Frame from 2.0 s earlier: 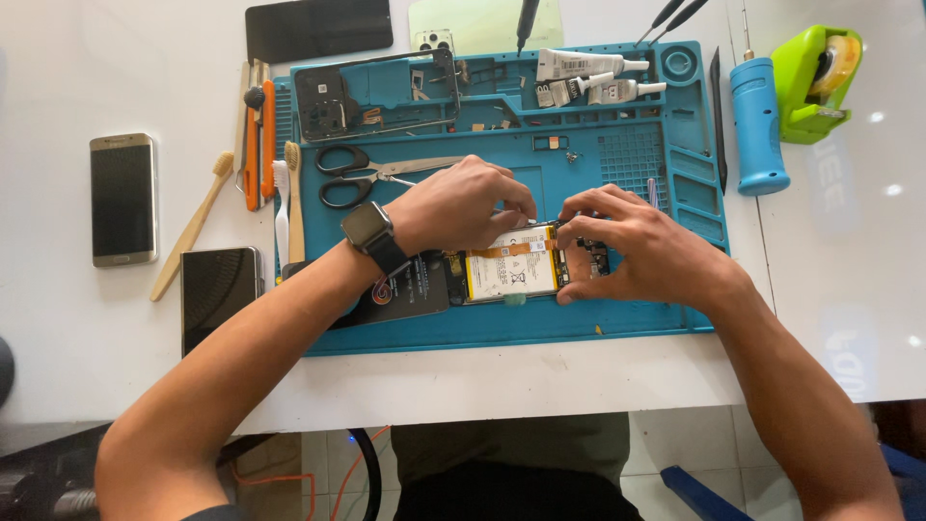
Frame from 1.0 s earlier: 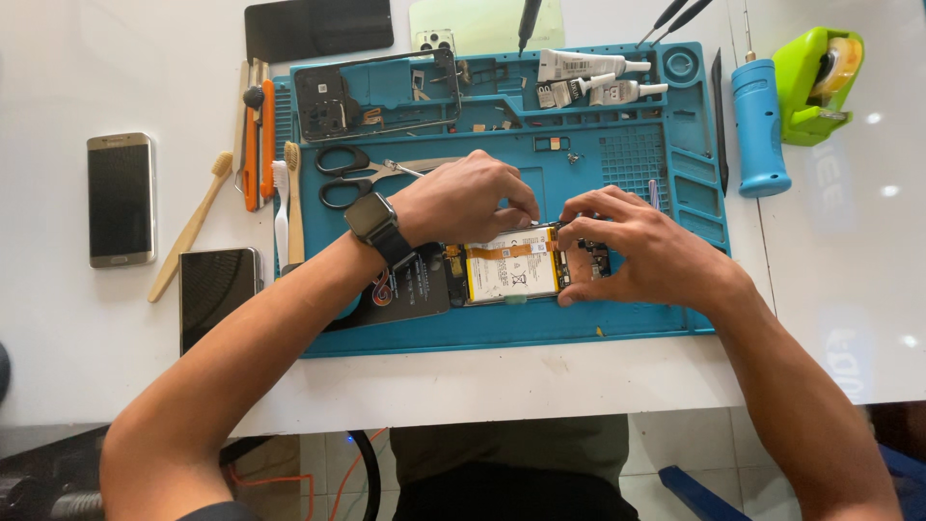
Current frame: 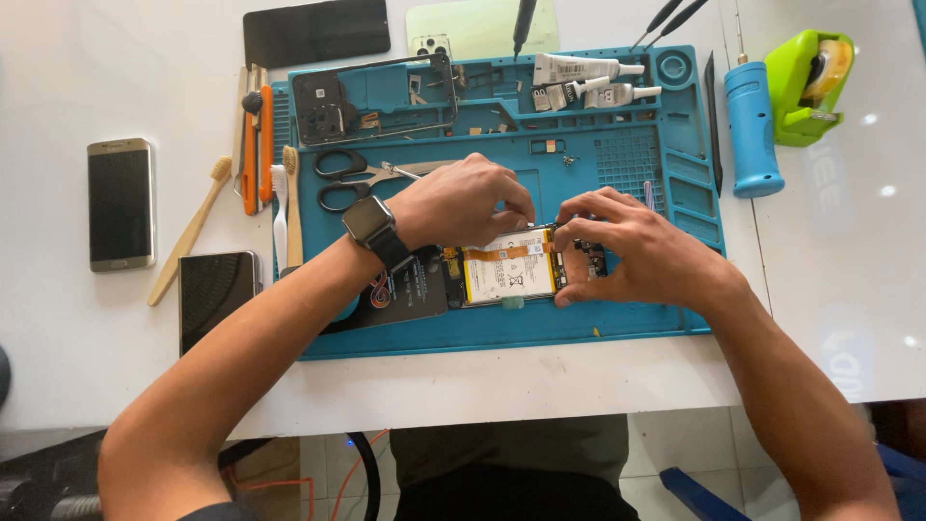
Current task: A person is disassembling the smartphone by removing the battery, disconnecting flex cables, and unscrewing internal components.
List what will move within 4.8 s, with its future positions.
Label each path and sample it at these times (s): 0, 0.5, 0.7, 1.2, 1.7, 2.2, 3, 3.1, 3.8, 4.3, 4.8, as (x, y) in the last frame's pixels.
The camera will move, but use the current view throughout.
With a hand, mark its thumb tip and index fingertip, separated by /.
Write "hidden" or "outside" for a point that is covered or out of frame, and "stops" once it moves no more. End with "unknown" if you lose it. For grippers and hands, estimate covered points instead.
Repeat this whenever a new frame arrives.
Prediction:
opened smartphone body with exposed battery: (525, 268) (523, 267) (523, 266) (522, 265) (524, 267) (509, 285) (519, 268) (519, 268) (525, 267) (527, 287) (531, 296)
black phone display panel: (392, 294) (392, 294) (392, 294) (392, 294) (392, 294) (392, 294) (392, 294) (392, 294) (372, 287) (378, 273) (388, 254)
teal suction cup: (327, 306) (327, 306) (327, 306) (327, 306) (327, 306) (321, 315) (332, 305) (332, 305) (335, 296) (336, 279) (344, 247)
thin metal pry tool: (431, 185) (321, 204) (267, 229) (227, 249) (358, 218) (360, 271) stops
left hand: (521, 218)/(531, 221) (435, 285)/(419, 225) (367, 337)/(371, 257) (387, 268)/(362, 240) (389, 207)/(399, 175) (358, 327)/(348, 271) (356, 365)/(354, 252) (355, 374)/(355, 253) (348, 344)/(351, 255) (342, 324)/(363, 236) (337, 288)/(379, 210)
right hand: (566, 306)/(560, 249) (568, 305)/(563, 251) (567, 305)/(558, 252) (567, 314)/(558, 254) (549, 309)/(546, 248) (471, 339)/(463, 264) (492, 284)/(485, 217) (514, 300)/(504, 216) (552, 322)/(534, 231) (546, 341)/(526, 244) (535, 258)/(529, 267)

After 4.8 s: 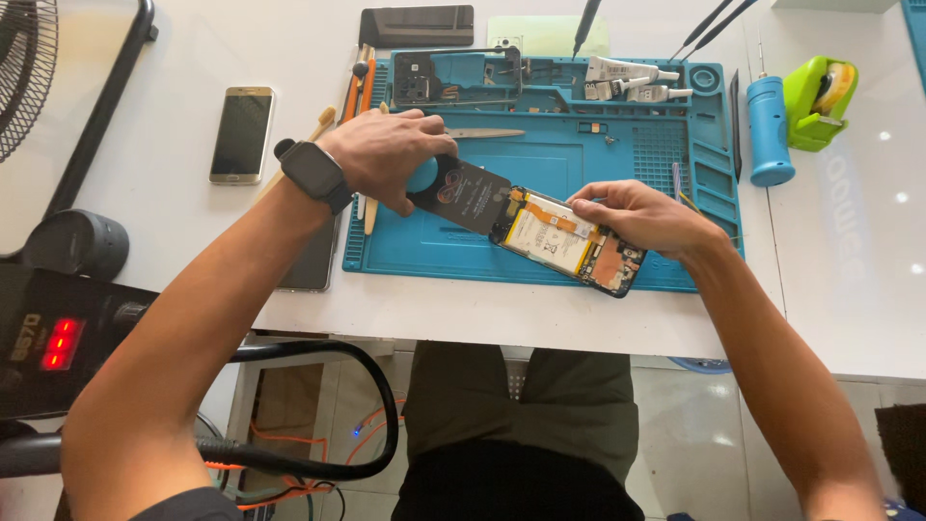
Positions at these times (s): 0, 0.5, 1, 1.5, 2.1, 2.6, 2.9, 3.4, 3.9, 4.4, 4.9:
opened smartphone body with exposed battery: (567, 242) (562, 245) (551, 237) (526, 234) (519, 224) (521, 220) (520, 219) (514, 222) (519, 220) (519, 220) (511, 206)
black phone display panel: (451, 188) (485, 145) (536, 122) (557, 131) (599, 161) (604, 168) (606, 171) (607, 171) (607, 171) (601, 176) (613, 182)
teal suction cup: (420, 172) (467, 122) hidden hidden hidden (641, 164) (642, 166) (637, 159) (637, 159) (637, 164) (650, 176)
left hand: (406, 210)/(449, 152) (445, 154)/(512, 105) (511, 112)/(574, 102) (536, 114)/(598, 128) (591, 136)/(636, 183) (594, 147)/(636, 202) (601, 154)/(633, 203) (616, 119)/(679, 105) (522, 273)/(507, 173) (528, 256)/(526, 168) (507, 238)/(528, 154)
right hand: (576, 205)/(568, 220) (588, 220)/(580, 222) (579, 225)/(579, 226) (553, 228)/(554, 224) (537, 232)/(543, 229) (532, 233)/(542, 231) (547, 245)/(539, 228) (561, 249)/(550, 239) (619, 245)/(636, 153) (644, 208)/(606, 137) (650, 222)/(633, 151)

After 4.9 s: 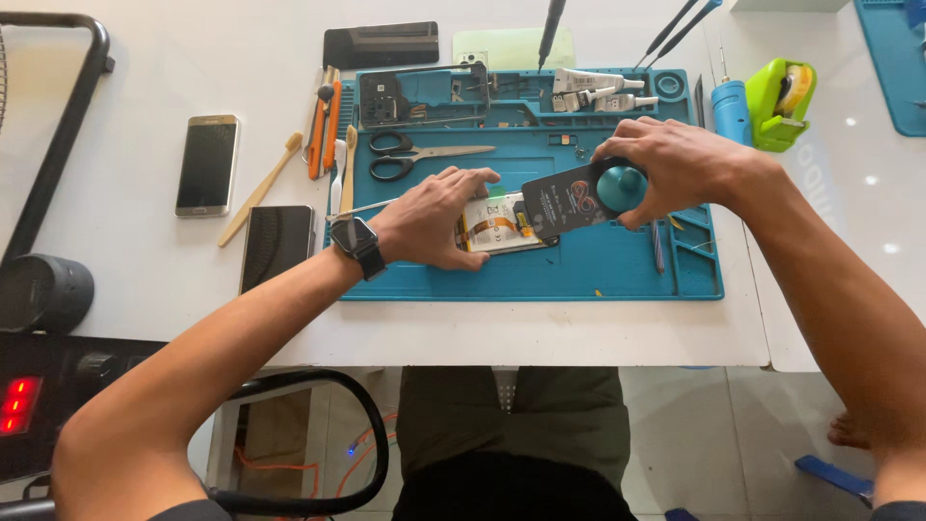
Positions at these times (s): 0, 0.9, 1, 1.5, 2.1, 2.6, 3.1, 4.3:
black phone display panel: (584, 195) (601, 211) stops
teal suction cup: (621, 187) (633, 208) stops
thin metal pry tool: (370, 207) (370, 207) (370, 207) (375, 202) (379, 198) (353, 139) (304, 274) (343, 272)
left hand: (482, 257)/(499, 173) (475, 251)/(499, 159) (475, 252)/(500, 160) (446, 170)/(452, 153) (409, 189)/(411, 193) (398, 123)/(411, 121) (418, 227)/(421, 216) (453, 251)/(451, 249)
right hand: (624, 233)/(603, 162) (630, 249)/(612, 178) (629, 249)/(612, 179) (603, 225)/(597, 156) (495, 194)/(488, 186) (473, 242)/(446, 242) (477, 260)/(450, 238) (490, 256)/(447, 231)

